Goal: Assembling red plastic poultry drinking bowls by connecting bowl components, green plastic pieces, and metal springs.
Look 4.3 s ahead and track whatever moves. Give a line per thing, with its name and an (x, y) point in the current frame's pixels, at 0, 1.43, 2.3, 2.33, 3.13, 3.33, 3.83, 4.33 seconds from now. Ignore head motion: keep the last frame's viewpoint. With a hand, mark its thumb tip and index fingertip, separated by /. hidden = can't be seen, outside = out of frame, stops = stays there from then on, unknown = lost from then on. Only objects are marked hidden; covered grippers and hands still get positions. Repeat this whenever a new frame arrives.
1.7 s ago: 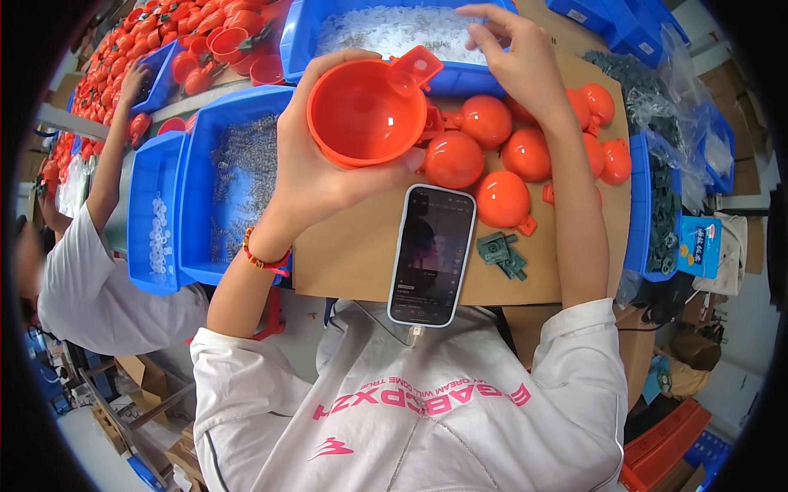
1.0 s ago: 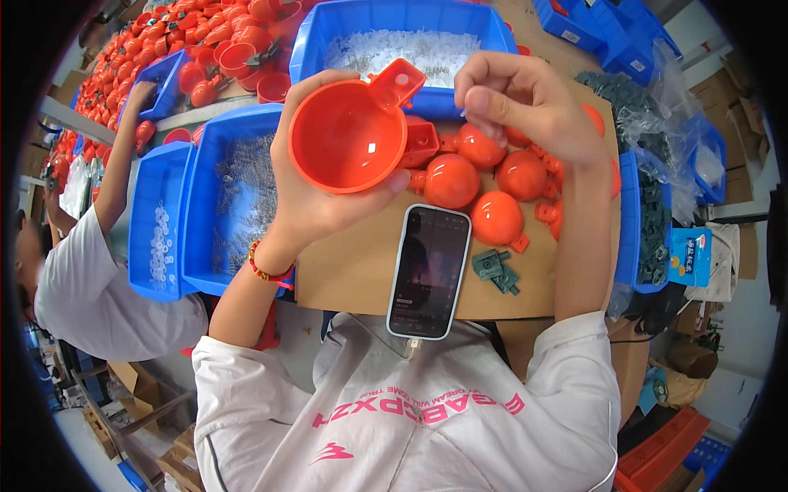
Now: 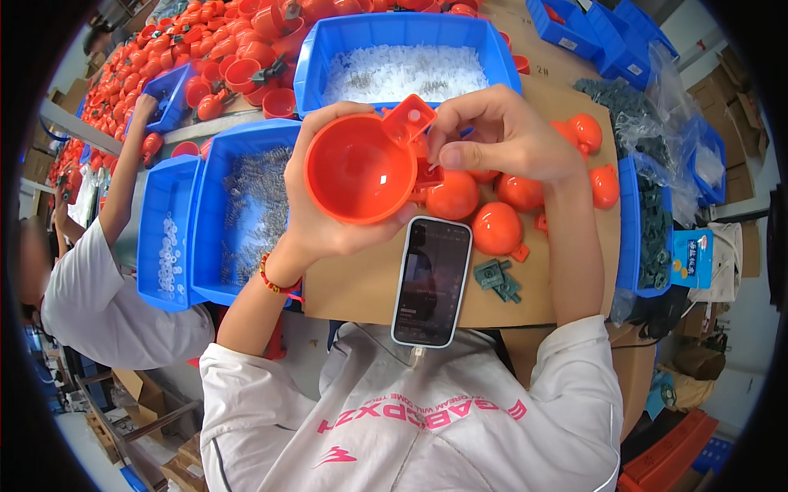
red plastic drinking bowl: (361, 169) (347, 150) (235, 94) (237, 90) (252, 91) (253, 92) (256, 92) (264, 91)
red plastic drinking bowl: (417, 176) (402, 164) (276, 120) (279, 116) (290, 119) (292, 121) (297, 122) (304, 121)
left hand: (410, 212)/(365, 111) (395, 189)/(356, 98) (269, 81)/(237, 72) (271, 80)/(238, 71) (290, 81)/(251, 69) (288, 82)/(251, 68) (293, 84)/(256, 69) (303, 85)/(263, 68)
right hand: (442, 166)/(437, 157) (410, 137)/(394, 79) (431, 60)/(424, 51) (433, 61)/(425, 51) (461, 55)/(455, 50) (478, 40)/(473, 35) (377, 77)/(372, 66) (483, 47)/(472, 41)

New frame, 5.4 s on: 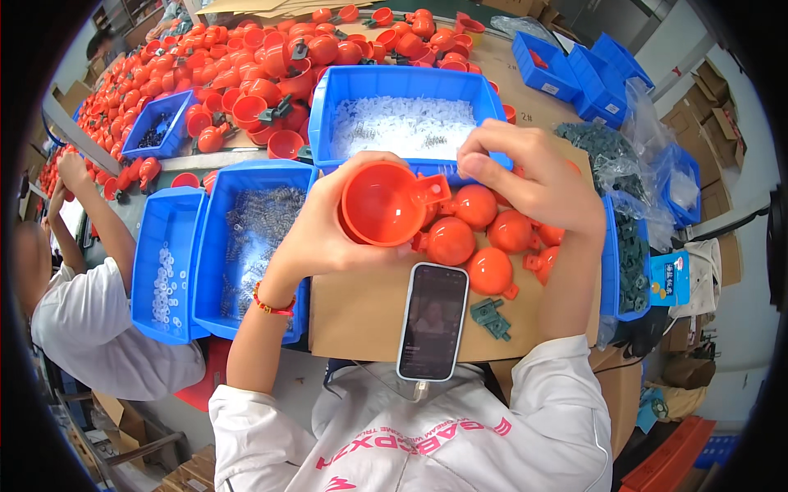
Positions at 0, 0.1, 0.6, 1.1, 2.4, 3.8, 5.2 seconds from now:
red plastic drinking bowl: (382, 204) (379, 204) (384, 203) (350, 161) (368, 187) (399, 222) (439, 257)
red plastic drinking bowl: (348, 229) (346, 229) (352, 229) (359, 217) (378, 241) (385, 261) (409, 287)
green plastic connector piece: (497, 326) (497, 326) (497, 326) (497, 326) (497, 326) (497, 326) (478, 319)
small metal spring: hidden (452, 186) (435, 190) (400, 139) (430, 165) (463, 209) hidden
left hand: (407, 260)/(404, 175) (403, 254)/(400, 171) (403, 252)/(400, 173) (386, 189)/(359, 131) (404, 225)/(369, 151) (430, 267)/(409, 181) (450, 311)/(451, 225)
right hand: (464, 170)/(464, 167) (464, 179)/(466, 176) (446, 183)/(458, 182) (477, 102)/(474, 95) (436, 227)/(421, 198) (542, 313)/(549, 300) (465, 336)/(481, 297)

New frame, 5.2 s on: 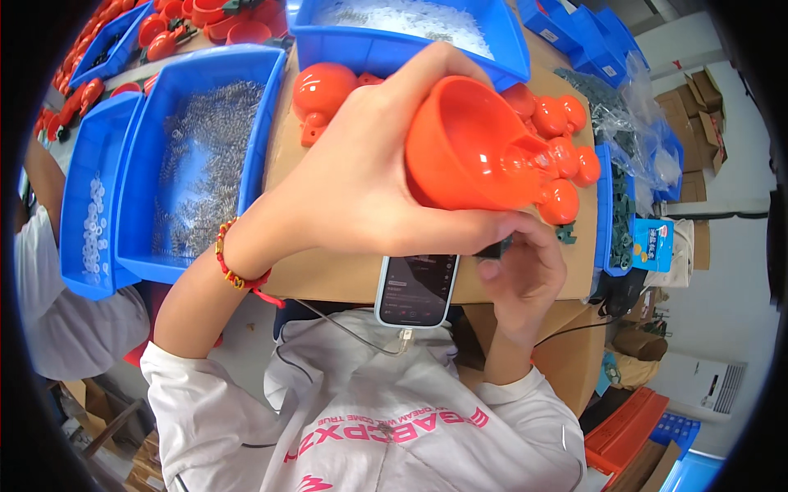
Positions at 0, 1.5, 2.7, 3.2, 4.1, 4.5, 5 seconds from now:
red plastic drinking bowl: (470, 145) (333, 39) (304, 16) (444, 119) (423, 132) (432, 131) (435, 148)
red plastic drinking bowl: (419, 187) (374, 125) (314, 76) (435, 182) (383, 182) (385, 173) (385, 185)
green plastic connector piece: (492, 248) (463, 135) (447, 84) (490, 206) (479, 216) (475, 219) (474, 233)
green plastic connector piece: (479, 242) (479, 242) (479, 242) (486, 244) (499, 265) (539, 227) (541, 199)
small metal spring: hidden hidden hidden (528, 126) (511, 134) (515, 144) (501, 171)
left hand: (483, 226)/(488, 106) (319, 82)/(314, 10) (283, 32)/outside (458, 166)/(441, 77) (460, 210)/(441, 84) (476, 209)/(448, 53) (463, 217)/(455, 85)
right hand: (476, 269)/(503, 217) (425, 157)/(428, 88) (457, 124)/(462, 68) (486, 261)/(491, 228) (488, 283)/(500, 248) (520, 249)/(547, 199) (524, 226)/(550, 165)

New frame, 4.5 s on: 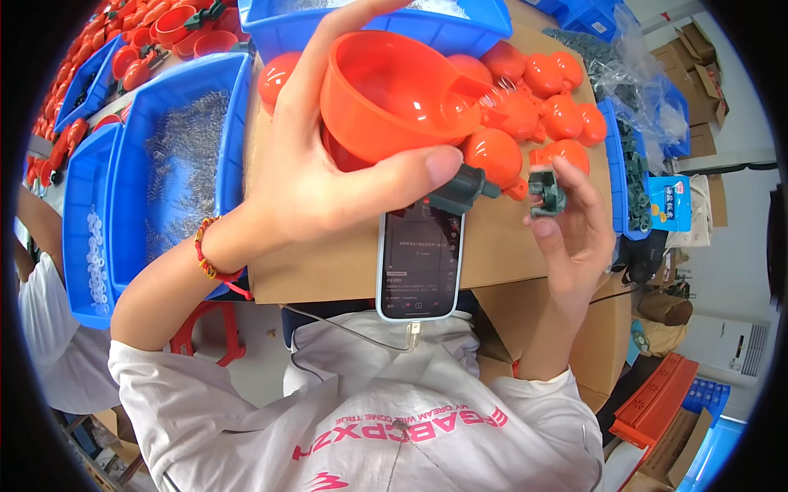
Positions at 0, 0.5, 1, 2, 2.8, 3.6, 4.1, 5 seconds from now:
red plastic drinking bowl: (396, 96) (404, 115) (406, 123) (420, 151) (391, 108) outside outside hidden
red plastic drinking bowl: (351, 153) (353, 166) (359, 176) (372, 197) (354, 167) (276, 52) outside hidden
green plastic connector piece: (459, 189) (462, 205) (462, 213) (478, 227) (463, 178) (352, 45) outside hidden
green plastic connector piece: (547, 193) (544, 159) (533, 152) (523, 157) (505, 115) outside outside hidden
small metal spring: (499, 95) (487, 130) (490, 139) (494, 167) hidden hidden hidden hidden
left hand: (461, 178)/(404, 11) (447, 189)/(419, 44) (448, 216)/(427, 55) (444, 239)/(449, 94) (425, 189)/(385, 38) outside outside (358, 21)/outside
right hand: (529, 221)/(551, 161) (529, 193)/(548, 120) (521, 185)/(537, 113) (515, 193)/(516, 116) (477, 151)/(451, 69) unknown

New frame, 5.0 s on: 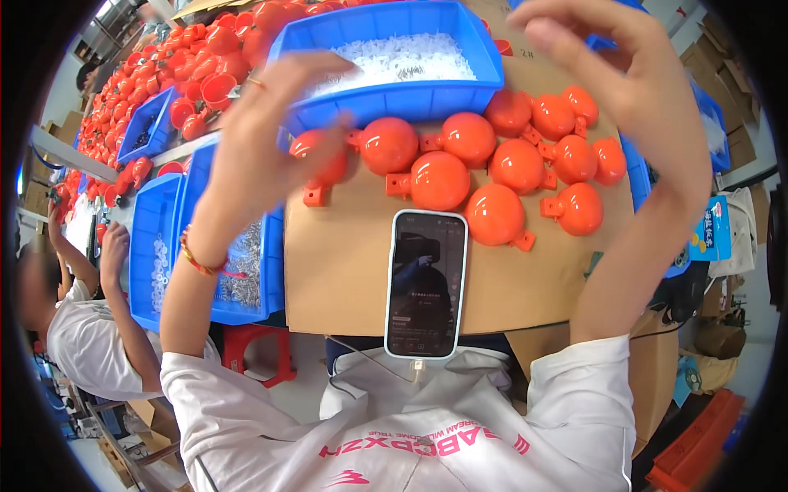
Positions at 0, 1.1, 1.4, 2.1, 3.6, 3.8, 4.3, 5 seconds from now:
red plastic drinking bowl: (495, 214) (592, 192) (352, 124) (275, 188) (234, 139) (236, 138) (249, 117) (291, 134)
red plastic drinking bowl: (579, 209) (566, 186) (356, 195) (326, 182) (299, 157) (300, 153) (291, 136) (338, 162)
left hand: (339, 116)/(344, 71) (363, 181)/(371, 154) (350, 224)/(254, 121) (324, 187)/(195, 88) (284, 157)/(262, 99) (287, 160)/(252, 108) (299, 125)/(264, 79) (341, 162)/(307, 91)
right hand: (527, 53)/(513, 27) (571, 213)/(589, 164) (362, 158)/(346, 106) (321, 108)/(282, 171) (323, 154)/(356, 132) (331, 158)/(350, 145) (408, 52)/(412, 42) (418, 47)/(415, 46)

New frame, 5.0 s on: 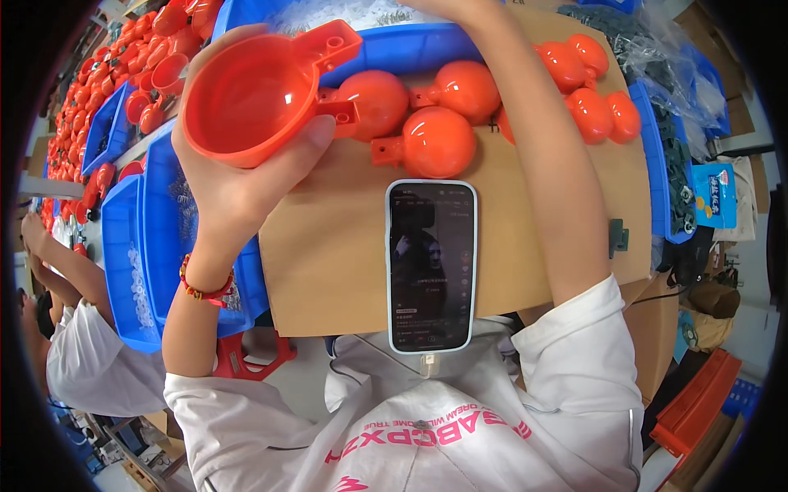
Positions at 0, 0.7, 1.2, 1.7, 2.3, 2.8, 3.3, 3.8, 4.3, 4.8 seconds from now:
red plastic drinking bowl: (250, 98) (242, 105) (245, 105) (273, 111) (273, 126) (230, 114) (215, 99) (218, 95) (262, 110) (272, 121)
red plastic drinking bowl: (314, 125) (306, 134) (311, 137) (336, 152) (335, 166) (295, 164) (261, 156) (264, 154) (333, 124) hidden
left hand: (318, 126)/(265, 39) (292, 125)/(242, 48) (306, 135)/(252, 41) (326, 164)/(303, 47) (322, 195)/(313, 61) (258, 174)/(262, 66) (203, 146)/(265, 54) (220, 134)/(256, 41) (326, 144)/(274, 27) (332, 161)/(291, 60)
right hand: outside outside outside (294, 20)/(323, 19) (294, 29)/(306, 46) (266, 8)/(257, 19) (263, 27)/(247, 23) (275, 4)/(275, 12) (376, 23)/(386, 24) (376, 44)/(391, 48)

